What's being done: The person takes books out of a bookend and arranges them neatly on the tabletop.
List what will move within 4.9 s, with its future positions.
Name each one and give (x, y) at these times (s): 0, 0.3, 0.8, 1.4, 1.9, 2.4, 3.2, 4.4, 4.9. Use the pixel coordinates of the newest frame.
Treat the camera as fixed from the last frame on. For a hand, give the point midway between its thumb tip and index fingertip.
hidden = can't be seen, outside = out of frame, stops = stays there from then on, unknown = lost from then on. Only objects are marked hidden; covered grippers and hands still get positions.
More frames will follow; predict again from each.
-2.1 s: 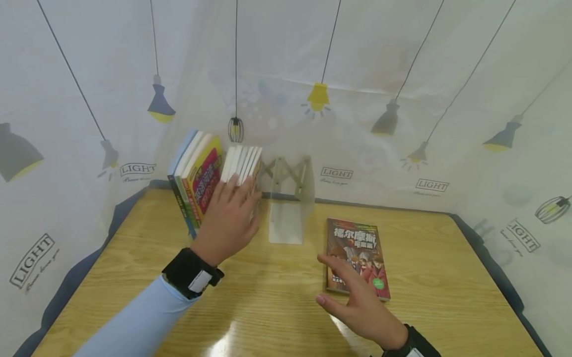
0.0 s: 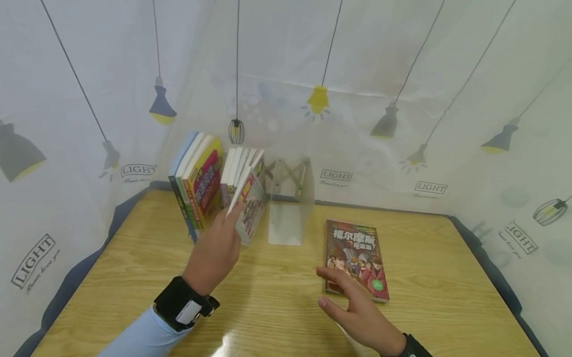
white comic book with magenta title banner: (248, 206) (249, 213) (263, 235) (291, 285) (302, 294) (333, 268) (361, 259) (356, 259) (356, 259)
left hand: (242, 215) (242, 223) (252, 245) (270, 278) (273, 281) (269, 273) stops
right hand: (317, 277) (315, 277) (316, 277) (319, 273) (320, 288) (350, 263) (378, 251) (349, 254) (314, 274)

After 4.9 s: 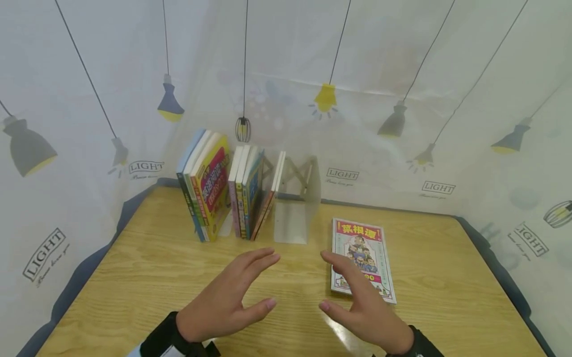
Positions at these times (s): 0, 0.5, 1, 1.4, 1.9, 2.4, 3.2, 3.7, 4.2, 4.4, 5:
cream comic book with navy title banner: (272, 195) (272, 195) (272, 195) (272, 195) (276, 188) (269, 186) (261, 191) (266, 191) (263, 198) (268, 203) (269, 214)
pink Journey to the West book: (267, 195) (267, 195) (267, 195) (267, 195) (267, 195) (272, 179) (262, 178) (264, 188) stops
left hand: (279, 272) (280, 276) (285, 256) (291, 228) (287, 203) (274, 197) (268, 200) (281, 213) (276, 219) (278, 228) (265, 231)
right hand: (320, 272) (316, 276) (319, 276) (320, 280) (320, 282) (320, 286) (318, 291) (317, 294) stops

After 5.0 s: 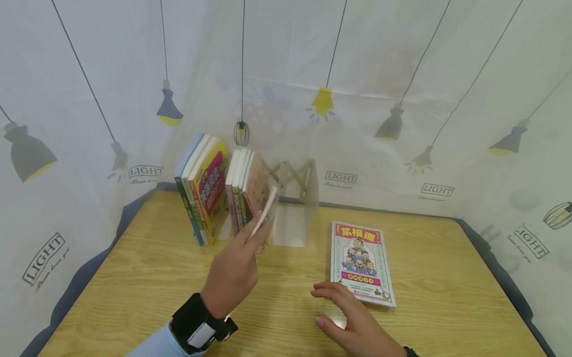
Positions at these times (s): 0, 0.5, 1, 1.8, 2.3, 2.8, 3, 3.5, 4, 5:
cream comic book with navy title banner: (265, 217) (288, 258) (306, 302) (332, 266) (364, 256) (362, 261) stops
left hand: (263, 234) (267, 269) (280, 301) (270, 270) (268, 271) (269, 272) (270, 274) (272, 270) (273, 270) (262, 229)
right hand: (312, 299) (322, 282) (321, 299) (349, 271) (379, 256) (377, 263) (377, 266) (365, 255) (330, 271) (314, 288)

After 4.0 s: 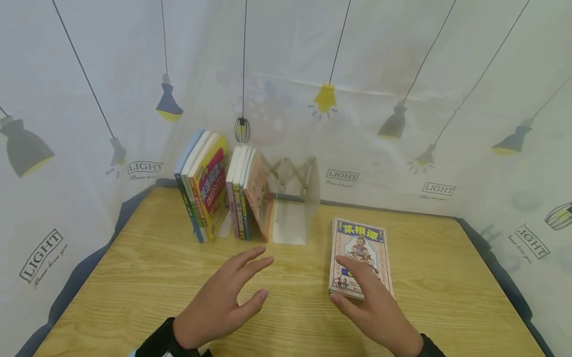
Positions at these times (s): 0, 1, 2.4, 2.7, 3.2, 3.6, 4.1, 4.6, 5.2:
pink Journey to the West book: (257, 193) (257, 193) (257, 193) (262, 195) (269, 190) (275, 194) (270, 207) (261, 228) (282, 279)
left hand: (273, 269) (263, 228) (260, 180) (263, 183) (273, 195) (276, 206) (263, 222) (246, 241) (253, 281)
right hand: (331, 270) (315, 288) (315, 291) (313, 293) stops

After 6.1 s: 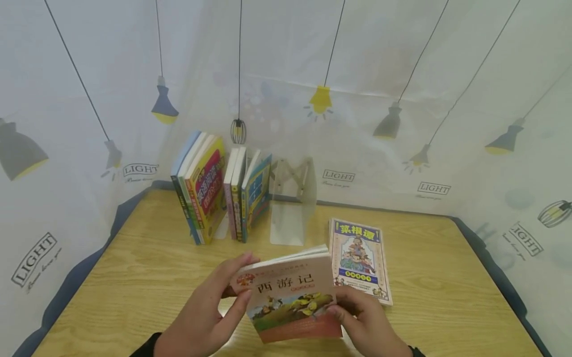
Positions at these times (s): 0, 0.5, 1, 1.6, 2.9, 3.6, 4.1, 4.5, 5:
pink Journey to the West book: (290, 297) (326, 267) (364, 249) (361, 259) stops
left hand: (254, 271) (256, 272) (261, 279) (258, 276) (264, 280) (266, 255) (265, 191) (265, 174) (265, 189)
right hand: (325, 296) (354, 275) (389, 257) (384, 262) (324, 279) (316, 290) (319, 283) (321, 284) (318, 290)

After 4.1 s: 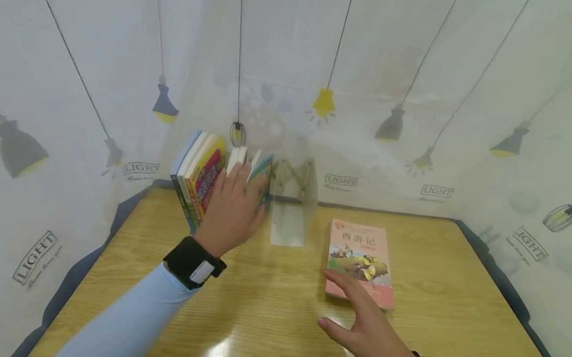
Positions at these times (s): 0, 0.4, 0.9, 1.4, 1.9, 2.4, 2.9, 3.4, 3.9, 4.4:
blue and yellow paperback book: (258, 190) (258, 190) (261, 193) (261, 198) (258, 209) (252, 220) (262, 249) (287, 312) (288, 309) (333, 272)
left hand: (265, 191) (266, 174) (265, 189) (260, 204) (255, 222) (245, 234) (246, 260) (266, 301) (261, 287) (262, 282)
right hand: (319, 285) (321, 286) (318, 292) (318, 293) (317, 294) (317, 294) (317, 292) (316, 300) (325, 304) (357, 275)

